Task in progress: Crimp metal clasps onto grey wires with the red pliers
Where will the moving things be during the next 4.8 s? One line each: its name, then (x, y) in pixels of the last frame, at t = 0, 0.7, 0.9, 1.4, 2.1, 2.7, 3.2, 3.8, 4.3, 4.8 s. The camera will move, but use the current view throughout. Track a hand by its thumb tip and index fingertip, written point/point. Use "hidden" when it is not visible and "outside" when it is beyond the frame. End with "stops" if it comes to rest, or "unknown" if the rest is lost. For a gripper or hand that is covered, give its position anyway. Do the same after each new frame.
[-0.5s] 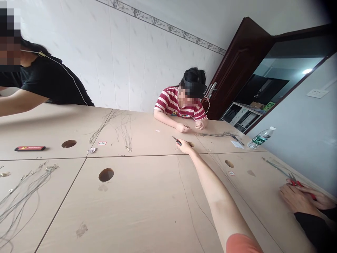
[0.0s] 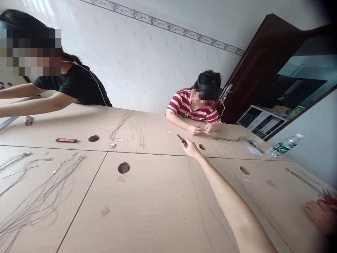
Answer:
red and black pliers: (183, 141) (165, 169) (159, 189) (167, 199) (162, 194) (166, 171) (175, 170) (172, 171) (102, 183) (51, 204)
grey wire with metal clasp: hidden (129, 191) (128, 194) (132, 197) (135, 198) (26, 168) (50, 173) hidden hidden hidden
right hand: (179, 144)/(180, 141) (147, 177)/(148, 173) (132, 205)/(138, 191) (135, 213)/(145, 199) (134, 208)/(140, 195) (149, 180)/(153, 172) (160, 177)/(162, 171) (157, 178)/(159, 173) (81, 201)/(90, 192) (29, 219)/(29, 209)

